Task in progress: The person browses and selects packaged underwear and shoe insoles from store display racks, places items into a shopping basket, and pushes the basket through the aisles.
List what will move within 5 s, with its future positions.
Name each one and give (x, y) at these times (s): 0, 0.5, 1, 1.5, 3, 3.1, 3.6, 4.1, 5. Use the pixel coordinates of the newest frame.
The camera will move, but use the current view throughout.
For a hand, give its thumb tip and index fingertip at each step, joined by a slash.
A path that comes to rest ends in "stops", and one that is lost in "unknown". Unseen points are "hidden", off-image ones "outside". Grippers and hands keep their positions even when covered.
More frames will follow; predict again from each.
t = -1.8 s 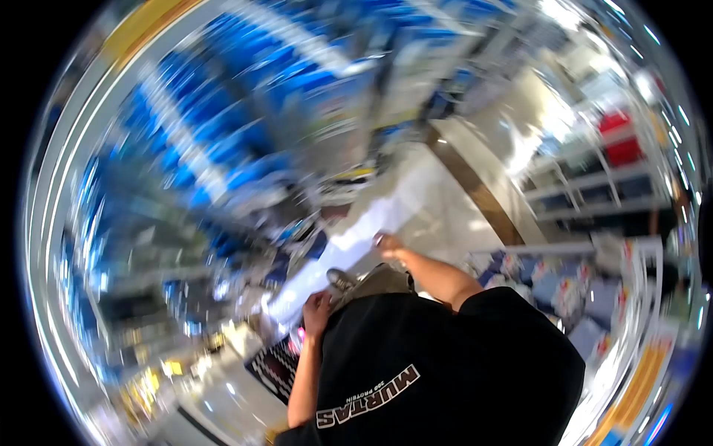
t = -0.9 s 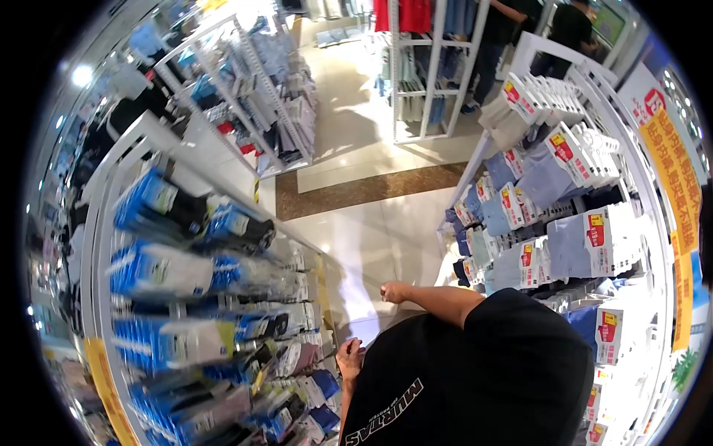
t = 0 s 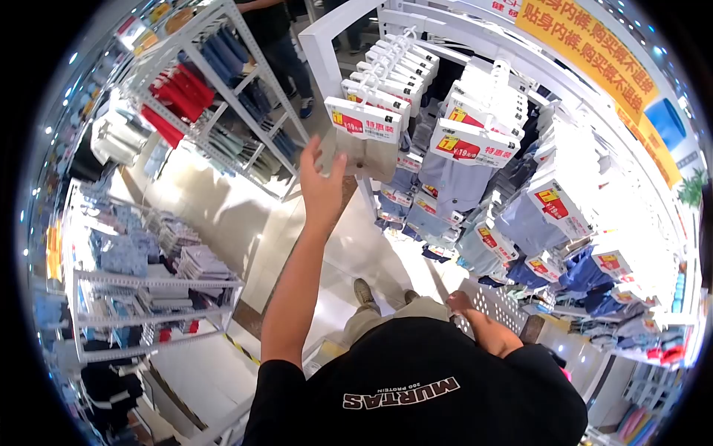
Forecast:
beige underwear pack: (364, 139) (384, 158) (404, 292) (459, 296) (445, 269) (437, 263) (371, 144) (364, 146) (364, 139)
left hand: (342, 155)/(317, 140) (359, 138)/(367, 133) (403, 267)/(402, 264) (459, 304)/(460, 294) (437, 261)/(434, 252) (429, 253)/(424, 239) (343, 116)/(353, 117) (337, 154)/(338, 151) (376, 279)/(376, 281)
right hand: (446, 299)/(448, 299) (427, 324)/(428, 323) (455, 287)/(446, 289) (485, 288)/(475, 278) (464, 272)/(455, 261) (453, 276)/(450, 264) (448, 298)/(447, 291) (450, 277)/(453, 266) (458, 175)/(465, 167)

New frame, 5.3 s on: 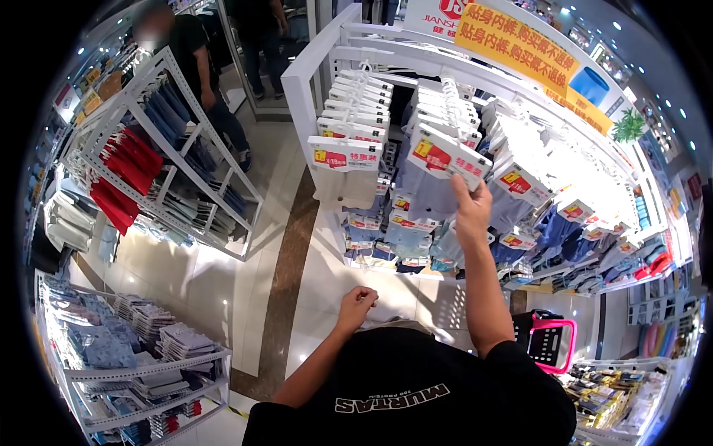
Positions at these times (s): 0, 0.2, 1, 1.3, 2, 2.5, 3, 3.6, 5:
light blue underwear pack: (441, 173) (439, 210) (380, 291) (368, 295) (365, 282) (354, 257) (357, 265) (465, 189) (439, 172)
left hand: (374, 294)/(374, 295) (371, 280)/(371, 269) (364, 288)/(367, 293) (365, 290)/(366, 293) (349, 300)/(351, 299) (333, 281)/(333, 268) (345, 282)/(349, 271) (344, 290)/(346, 291) (352, 294)/(354, 295)
right hand: (457, 178)/(455, 168) (459, 214)/(454, 199) (354, 265)/(344, 267) (351, 272)/(342, 283) (369, 252)/(358, 251) (365, 243)/(368, 223) (361, 261)/(366, 243) (480, 186)/(483, 176) (538, 207)/(554, 206)

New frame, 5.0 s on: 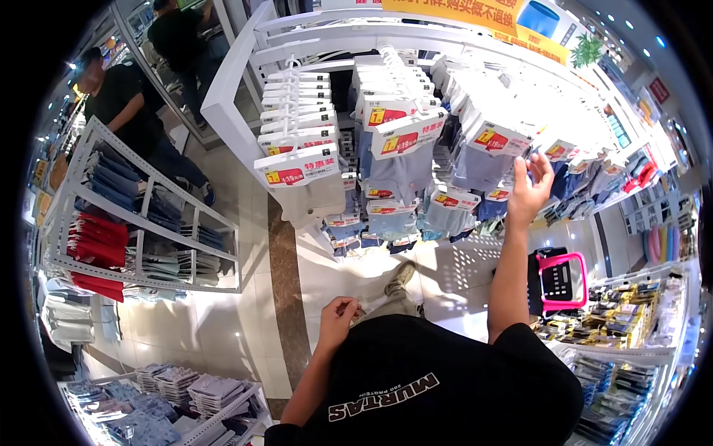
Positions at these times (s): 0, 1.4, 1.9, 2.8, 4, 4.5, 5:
light blue underwear pack: (490, 153) (372, 263) (333, 268) (348, 283) (365, 278) (500, 160) (491, 159)
left hand: (355, 303)/(357, 302) (365, 306)/(365, 300) (332, 286)/(318, 281) (331, 288)/(326, 270) (364, 291)/(360, 283) (365, 302)/(366, 297) (364, 309)/(366, 307)
right hand: (522, 160)/(538, 154) (385, 233)/(376, 229) (355, 272)/(349, 260) (360, 273)/(359, 269) (374, 271)/(370, 258) (527, 159)/(516, 148) (499, 188)/(499, 187)

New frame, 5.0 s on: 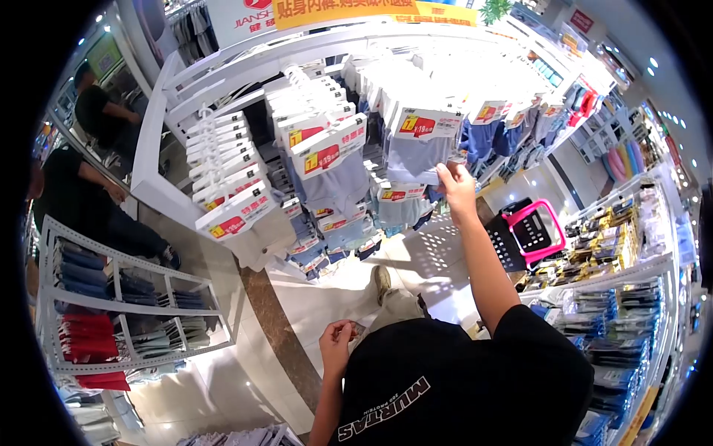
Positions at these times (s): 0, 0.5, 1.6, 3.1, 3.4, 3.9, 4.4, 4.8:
dark blue underwear pack: (483, 127) (483, 127) (490, 191) (494, 208) (514, 136) (480, 125) stops
left hand: (347, 325)/(349, 323) (373, 288)/(372, 286) (489, 222)/(479, 212) (484, 229)/(482, 226) (483, 239)/(481, 238) (475, 251)/(472, 251) (487, 246)/(485, 247) (475, 253)/(473, 254)
right hand: (439, 167)/(439, 166) (498, 122)/(506, 115) (496, 162)/(488, 144) (515, 190)/(503, 194) (532, 137)/(533, 118) (507, 139)/(510, 116) (530, 115)/(531, 106) (532, 121)/(527, 114)

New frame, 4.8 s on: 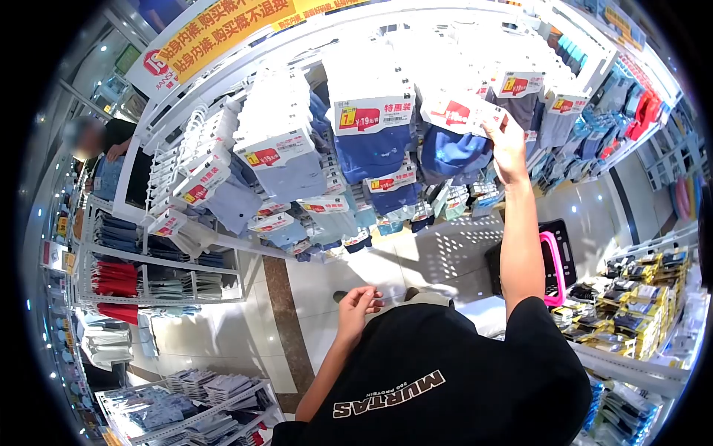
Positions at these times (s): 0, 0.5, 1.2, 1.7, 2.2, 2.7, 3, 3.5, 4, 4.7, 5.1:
dark blue underwear pack: (458, 134) (478, 128) (366, 259) (377, 242) (379, 238) (376, 240) (368, 240) (410, 210) (458, 128) (467, 129) (467, 129)
left hand: (370, 290)/(375, 290) (384, 283)/(389, 282) (360, 276)/(365, 268) (295, 268)/(246, 256) (281, 251)/(268, 232) (373, 271)/(372, 258) (375, 271)/(370, 253) (381, 283)/(384, 275) (381, 290)/(384, 283) (383, 299)/(390, 296) (316, 264)/(300, 245)
right hand: (484, 117)/(481, 108) (534, 97)/(506, 84) (380, 246)/(373, 223) (394, 235)/(386, 225) (401, 230)/(393, 219) (388, 238)/(385, 224) (382, 281)/(378, 236) (433, 208)/(431, 197) (474, 120)/(485, 90) (484, 150)/(509, 125) (453, 215)/(452, 207)

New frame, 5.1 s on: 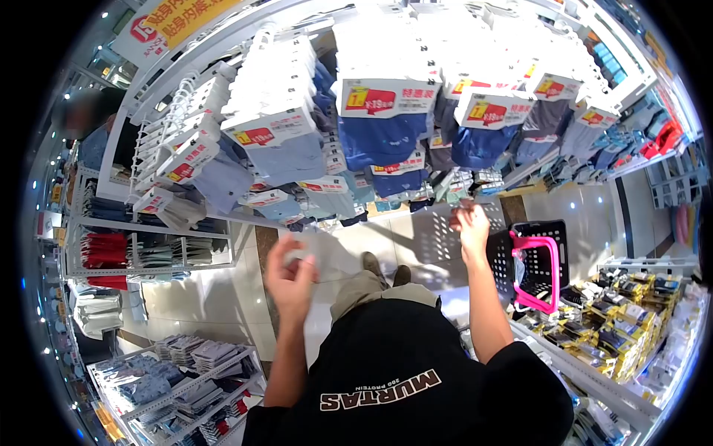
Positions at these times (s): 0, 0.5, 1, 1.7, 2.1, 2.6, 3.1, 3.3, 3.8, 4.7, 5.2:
dark gray underwear pack: (550, 101) (550, 101) (550, 101) (595, 135) (533, 201) (519, 199) (520, 202) (525, 192) (575, 115) (541, 102) (541, 102)
light gray-blue underwear pack: (588, 128) (588, 128) (588, 128) (588, 128) (588, 128) (588, 128) (588, 128) (588, 128) (588, 128) (588, 128) (611, 140)
left hand: (308, 258)/(292, 236) (397, 294)/(399, 290) (387, 263)/(386, 261) (486, 232)/(484, 229) (522, 216)/(522, 213) (517, 213)/(515, 206) (517, 226)/(518, 214) (508, 217)/(512, 215) (503, 232)/(504, 229) (510, 231)/(510, 229) (517, 222)/(517, 220)
right hand: (459, 210)/(459, 201) (434, 219)/(436, 216) (563, 104)/(585, 101) (616, 131)/(612, 115) (556, 185)/(555, 164) (531, 227)/(532, 204) (546, 190)/(540, 193) (557, 187)/(546, 183) (601, 120)/(615, 94) (600, 125)/(613, 119) (630, 144)/(628, 132)

